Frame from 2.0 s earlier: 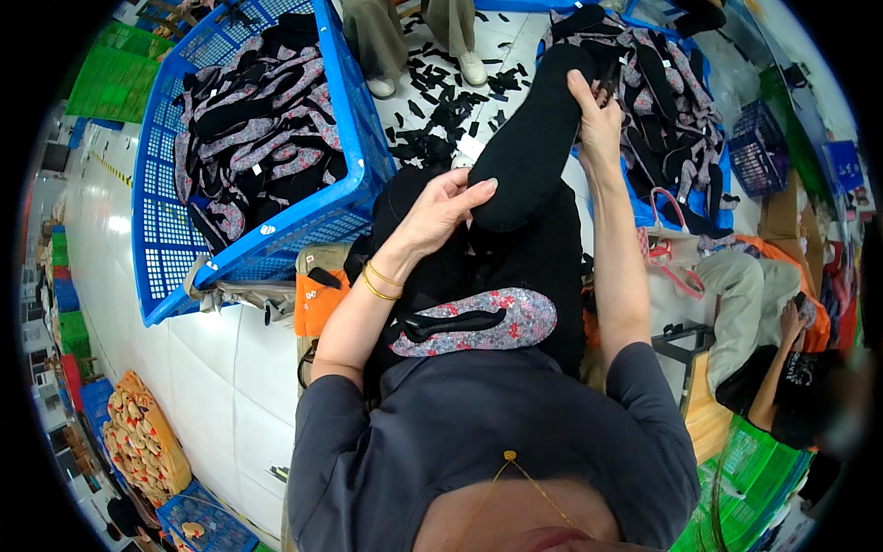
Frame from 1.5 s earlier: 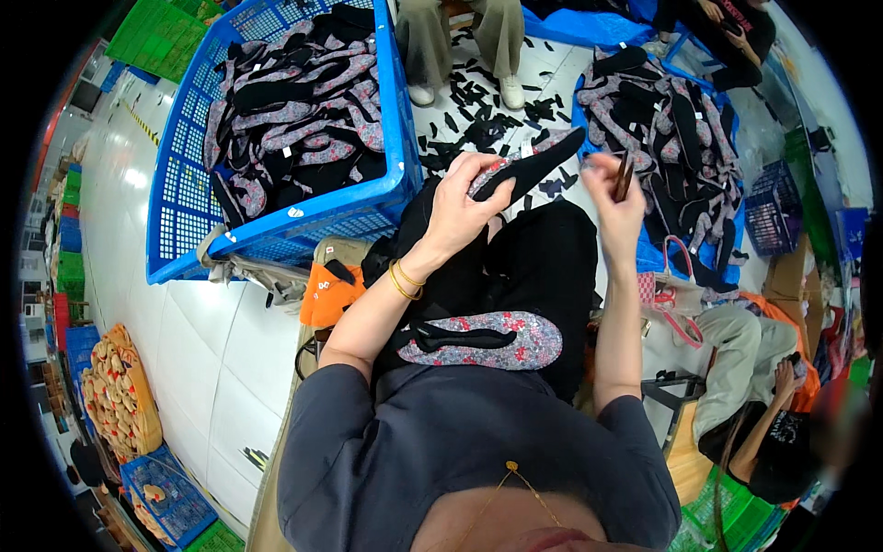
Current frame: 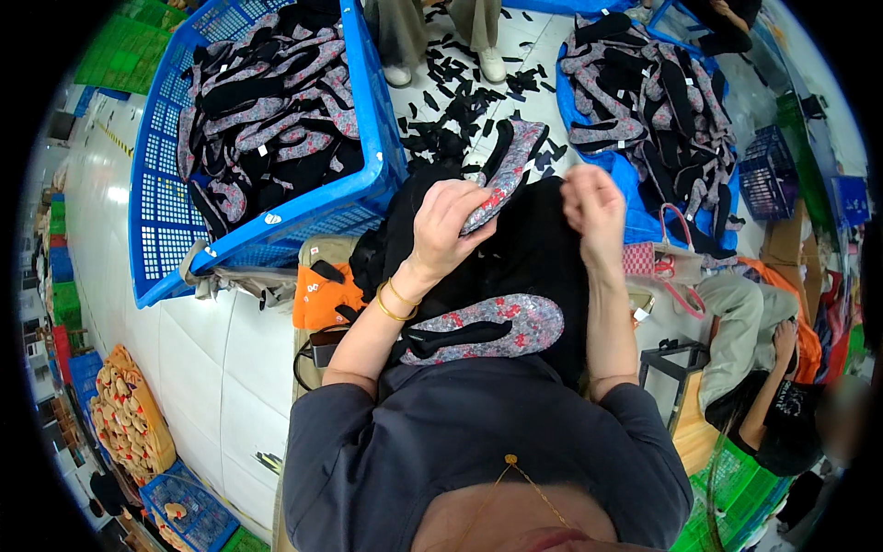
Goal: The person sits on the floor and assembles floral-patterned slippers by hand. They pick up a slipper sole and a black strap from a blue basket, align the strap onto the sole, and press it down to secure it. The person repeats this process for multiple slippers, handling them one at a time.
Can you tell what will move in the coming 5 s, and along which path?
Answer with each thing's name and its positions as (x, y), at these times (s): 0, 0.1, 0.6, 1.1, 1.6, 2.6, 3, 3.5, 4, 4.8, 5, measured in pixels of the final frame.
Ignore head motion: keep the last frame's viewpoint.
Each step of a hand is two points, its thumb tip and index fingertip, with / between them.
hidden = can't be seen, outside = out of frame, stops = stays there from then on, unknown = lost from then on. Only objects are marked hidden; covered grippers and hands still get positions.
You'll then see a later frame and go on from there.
floral slipper with black sole: (502, 172) (510, 160) (518, 222) hidden hidden hidden hidden hidden hidden hidden hidden
floral slipper with black sole: (483, 328) (483, 328) (483, 328) (479, 333) (485, 349) (520, 219) (518, 227) (511, 218) (505, 218) (515, 216) (520, 166)
small thread snips: hidden (597, 190) (583, 228) (517, 300) (498, 318) (572, 201) (590, 186) (563, 186) (555, 182) (554, 309) (556, 284)
left hand: (489, 216)/(492, 195) (491, 220)/(501, 205) (487, 280)/(493, 260) (434, 273)/(442, 271) (387, 251)/(402, 244) (527, 217)/(531, 142) (536, 206)/(531, 183) (527, 177)/(528, 161) (523, 173)/(530, 162) (479, 212)/(520, 215) (519, 232)/(517, 191)
right hand: (580, 173)/(566, 176) (597, 169)/(576, 170) (557, 224)/(556, 212) (511, 310)/(513, 278) (490, 339)/(482, 318) (544, 202)/(558, 192) (551, 187)/(558, 171) (547, 202)/(566, 184) (533, 198)/(551, 184) (535, 275)/(525, 262) (586, 261)/(576, 249)

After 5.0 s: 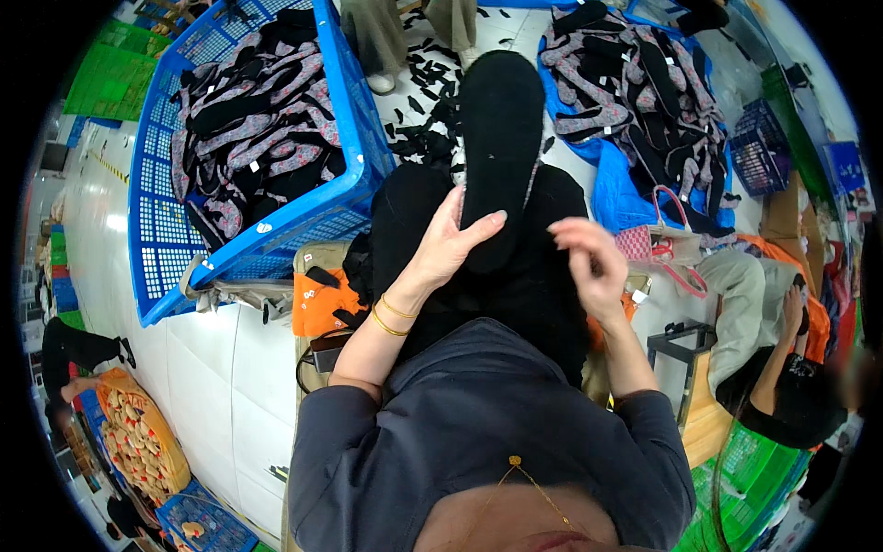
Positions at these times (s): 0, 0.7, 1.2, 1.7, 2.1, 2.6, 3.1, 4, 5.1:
floral slipper with black sole: (498, 155) (479, 236) (479, 242) (480, 245) (484, 255) (477, 249) (499, 208) (469, 163) (478, 172)
small thread snips: (543, 268) (542, 195) (531, 224) (525, 227) (521, 229) (574, 210) (622, 194) (607, 205) (539, 248)
left hand: (502, 219)/(498, 181) (475, 231)/(485, 215) (468, 227)/(487, 216) (468, 225)/(491, 220) (467, 226)/(496, 228) (465, 219)/(489, 218) (512, 231)/(489, 186) (471, 149)/(478, 134) (459, 182)/(482, 174)
right hand: (572, 243)/(561, 232) (529, 217)/(539, 186) (520, 230)/(525, 210) (537, 232)/(537, 219) (514, 240)/(518, 222) (549, 211)/(547, 202) (587, 180)/(578, 186) (575, 205)/(567, 185) (513, 262)/(515, 238)

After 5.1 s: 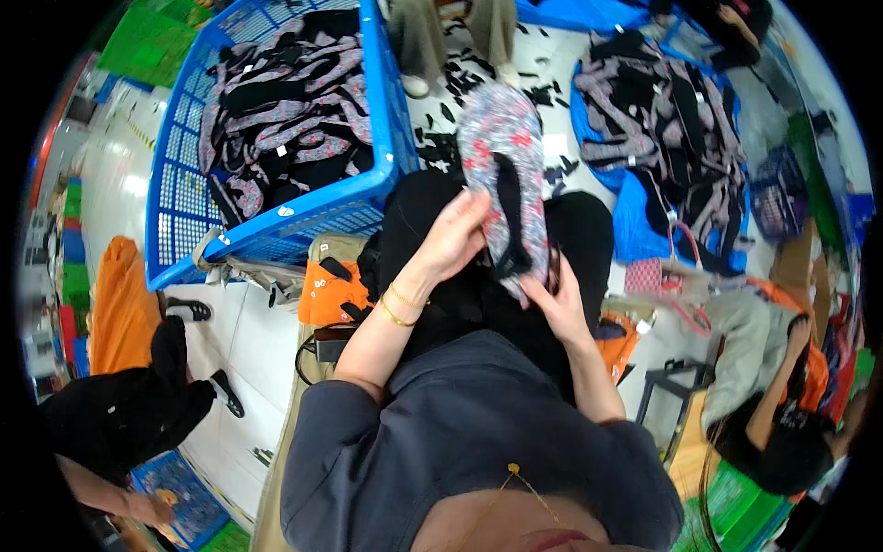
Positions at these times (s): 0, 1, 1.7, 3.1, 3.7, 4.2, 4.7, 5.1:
small thread snips: (553, 269) (593, 145) (583, 156) (574, 156) (606, 176) (704, 215) (614, 230) (598, 234)
floral slipper with black sole: hidden hidden hidden (335, 70) (529, 216) (611, 213) (577, 213) (563, 241)
floral slipper with black sole: hidden hidden hidden (307, 79) (468, 202) (483, 345) (488, 333) (488, 333)
left hand: (486, 194)/(509, 189) (367, 103)/(361, 109) (409, 112)/(407, 123) (337, 80)/(334, 91) (471, 279)/(467, 264) (457, 363)/(442, 347) (566, 222)/(558, 185) (558, 239)/(547, 218)
right hand: (527, 279)/(531, 256) (575, 147)/(568, 148) (567, 161)/(565, 164) (552, 161)/(545, 163) (564, 182)/(566, 171) (677, 191)/(678, 203) (557, 220)/(593, 202) (537, 253)/(557, 236)

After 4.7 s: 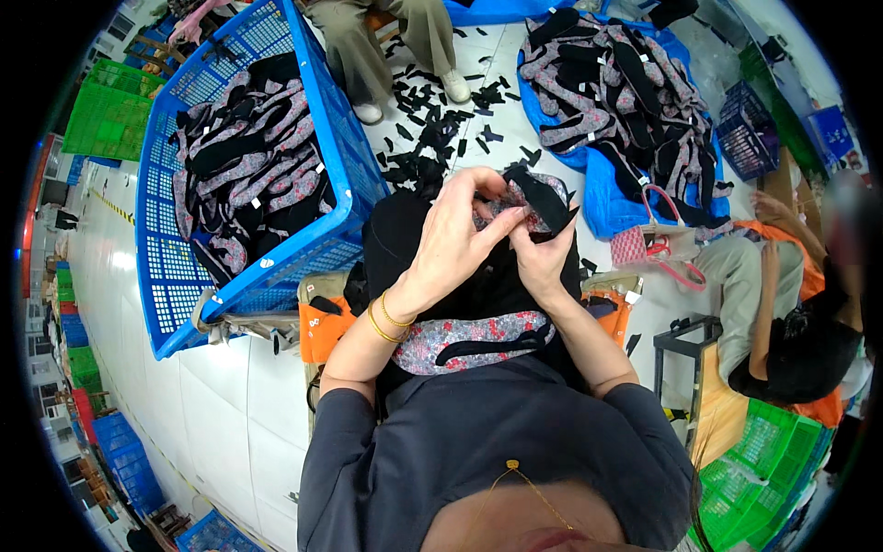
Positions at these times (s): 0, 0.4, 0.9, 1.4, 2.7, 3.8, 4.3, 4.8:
small thread snips: (568, 210) (555, 218) (539, 227) (531, 245) (473, 264) (475, 235) (487, 156) (531, 199)
floral slipper with black sole: (527, 204) (522, 233) (483, 241) (468, 243) (457, 242) (467, 252) (460, 247) (491, 179)
left hand: (516, 215)/(500, 183) (516, 233)/(501, 216) (489, 254)/(506, 233) (463, 261)/(491, 243) (458, 302)/(469, 291) (463, 241)/(463, 239) (480, 267)/(459, 233) (458, 254)/(458, 230)
right hand: (511, 215)/(542, 188) (503, 251)/(517, 229) (545, 238)/(539, 221) (524, 253)/(527, 226) (490, 277)/(484, 254) (480, 242)/(494, 223) (493, 176)/(502, 170) (507, 206)/(492, 196)

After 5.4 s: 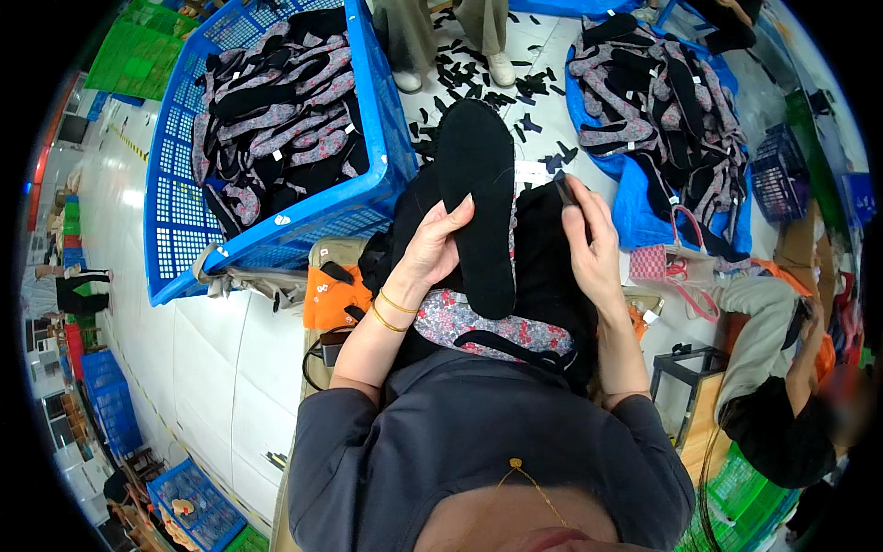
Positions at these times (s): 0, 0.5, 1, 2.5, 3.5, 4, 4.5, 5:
small thread snips: (566, 190) (529, 172) (575, 201) (569, 256) (614, 214) (597, 268) (535, 215) (583, 188)
floral slipper with black sole: (479, 207) (479, 227) (487, 163) hidden hidden hidden hidden hidden
floral slipper with black sole: (497, 334) (497, 334) (497, 334) (524, 231) (508, 245) (500, 239) stops
left hand: (469, 202)/(489, 188) (463, 213)/(500, 213) (464, 151)/(488, 140) (518, 219)/(515, 198) (516, 241)/(526, 219) (498, 207)/(502, 189) (507, 199)/(519, 184) (463, 167)/(461, 130)
right hand: (558, 215)/(571, 182) (525, 182)/(531, 163) (543, 199)/(542, 186) (525, 254)/(539, 226) (570, 235)/(563, 220) (574, 299)/(578, 240) (519, 233)/(529, 203) (570, 210)/(565, 188)

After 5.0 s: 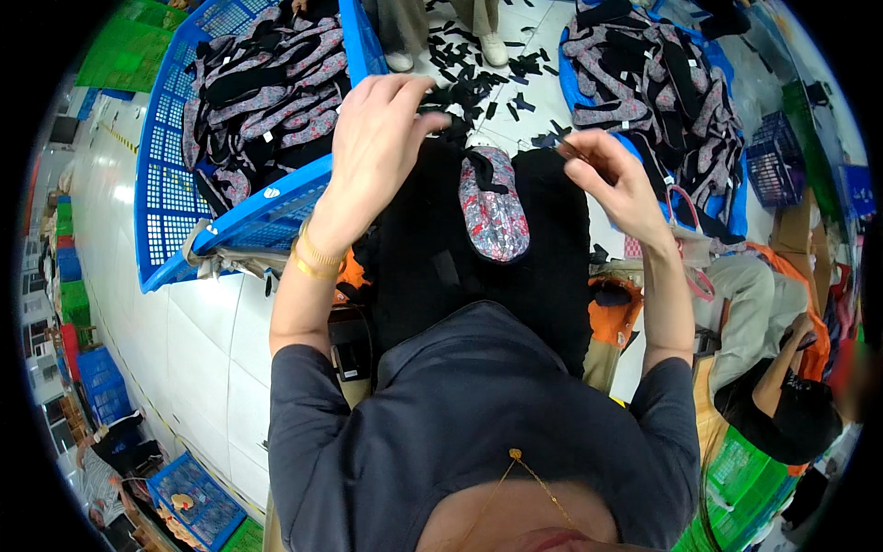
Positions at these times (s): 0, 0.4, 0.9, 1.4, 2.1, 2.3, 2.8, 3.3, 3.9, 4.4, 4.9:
small thread snips: (577, 153) (575, 219) (516, 260) (544, 260) (562, 235) (553, 227) (532, 206) (533, 259) (580, 102) (561, 106) (563, 114)
floral slipper with black sole: (491, 204) (491, 204) (491, 204) (494, 200) (535, 190) (482, 195) (476, 221) (497, 191) hidden hidden hidden
left hand: (454, 131)/(452, 93) (511, 276)/(532, 263) (510, 300)/(513, 293) (506, 236)/(479, 192) (501, 278)/(500, 255) (499, 244)/(497, 204) (476, 214)/(503, 225) (485, 187)/(486, 179) (291, 124)/(282, 97) (322, 148)/(327, 102) (316, 114)/(324, 94)
right hand: (564, 175)/(558, 155) (572, 229)/(567, 207) (522, 272)/(528, 243) (514, 272)/(517, 258) (541, 240)/(525, 208) (493, 279)/(528, 214) (535, 218)/(533, 196) (499, 272)/(509, 244) (573, 104)/(562, 105) (541, 115)/(540, 119) (544, 123)/(544, 127)

